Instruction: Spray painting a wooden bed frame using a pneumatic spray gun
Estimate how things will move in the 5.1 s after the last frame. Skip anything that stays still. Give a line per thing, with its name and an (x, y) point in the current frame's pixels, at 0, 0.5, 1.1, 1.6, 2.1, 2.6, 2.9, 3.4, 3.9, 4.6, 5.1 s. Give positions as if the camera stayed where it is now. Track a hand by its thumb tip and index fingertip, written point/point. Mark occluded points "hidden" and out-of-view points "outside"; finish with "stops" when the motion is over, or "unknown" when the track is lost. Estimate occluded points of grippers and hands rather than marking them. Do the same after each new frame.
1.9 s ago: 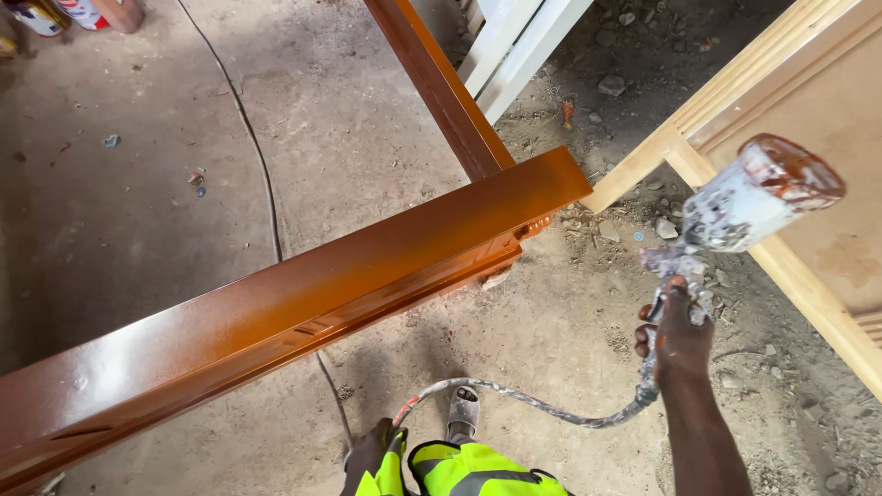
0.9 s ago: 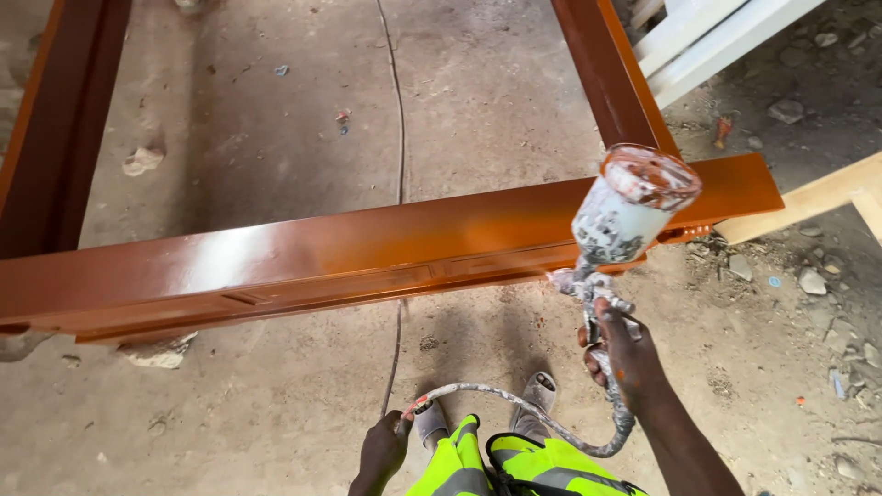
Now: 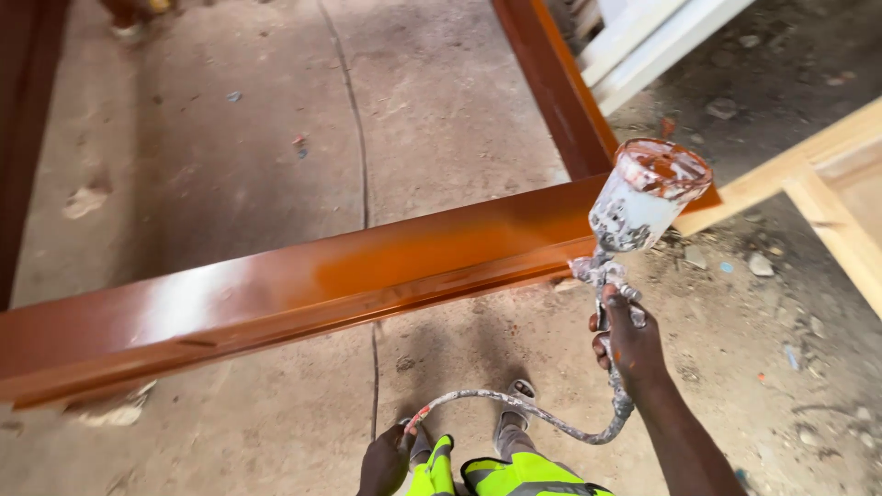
paint-stained spray gun with white cup: (617, 236) (820, 216) (726, 211) (527, 223) (463, 207) (616, 172) (721, 155) (862, 143) (770, 139) (428, 169) (254, 205)
paint-speckled air hose: (513, 400) (599, 381) (577, 384) (491, 384) (467, 375) (544, 363) (591, 354) (643, 349) (616, 348) (458, 369) (386, 384)
left hand: (414, 427)/(416, 430) (496, 402)/(490, 408) (465, 402)/(458, 414) (398, 431)/(399, 442) (378, 437)/(383, 445) (441, 403)/(439, 414) (487, 393)/(484, 397) (529, 384)/(525, 381) (505, 389)/(499, 391) (375, 459)/(374, 469) outside
right hand: (611, 286)/(603, 316) (788, 261)/(760, 284) (716, 261)/(693, 276) (537, 270)/(533, 303) (479, 257)/(480, 285) (619, 215)/(612, 255) (716, 197)/(696, 226) (840, 190)/(810, 213) (762, 180)/(739, 210) (441, 206)/(452, 238) (280, 240)/(305, 272)

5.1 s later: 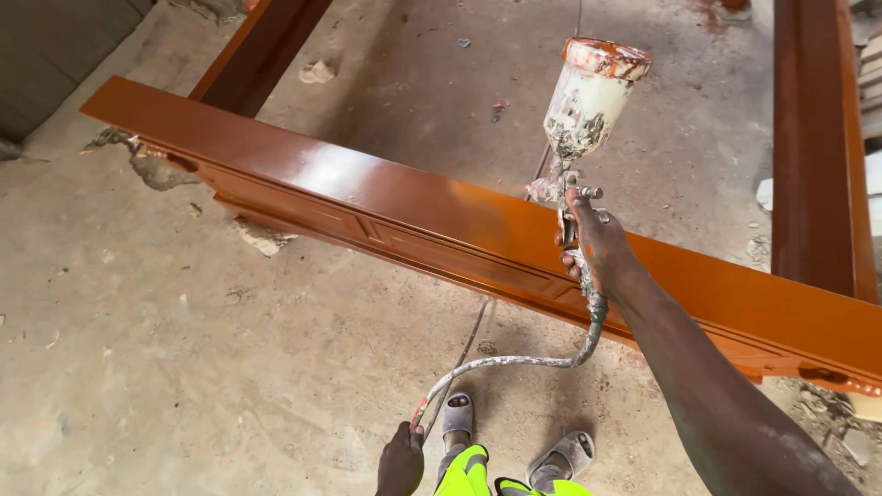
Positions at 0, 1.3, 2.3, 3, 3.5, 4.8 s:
paint-stained spray gun with white cup: (569, 149) (679, 273) (610, 283) (881, 413) (681, 358) outside
paint-speckled air hose: (510, 360) (525, 410) (512, 412) (564, 456) (523, 430) outside
left hand: (418, 427)/(418, 437) (428, 416)/(426, 434) (418, 415)/(415, 432) (464, 425)/(455, 432) (432, 411)/(422, 414) (728, 468)/(700, 475)
right hand: (570, 190)/(566, 229) (664, 331)/(638, 353) (601, 333)/(589, 370) (819, 445)/(782, 455) (672, 412)/(650, 440) outside

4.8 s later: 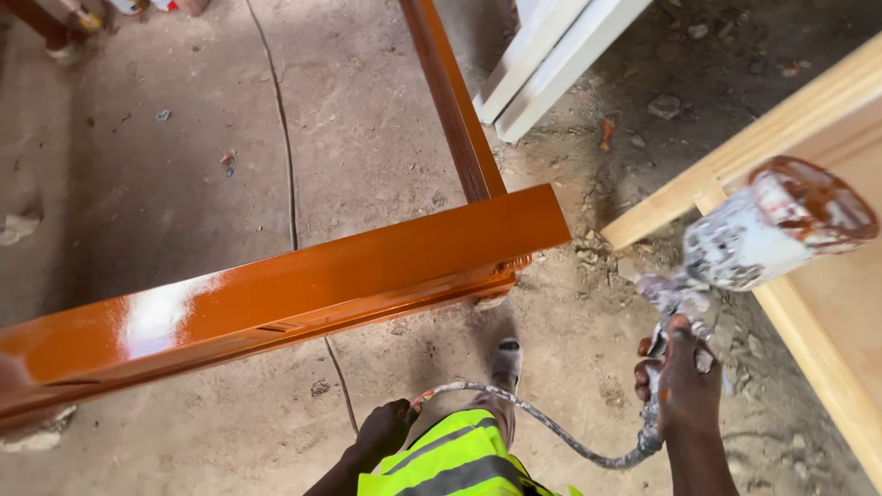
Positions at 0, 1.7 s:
paint-stained spray gun with white cup: (710, 265) (719, 215)
paint-speckled air hose: (521, 404) (593, 370)
left hand: (420, 405)/(407, 425) (603, 443)/(600, 459)
right hand: (680, 315)/(660, 348) (725, 253)/(690, 256)

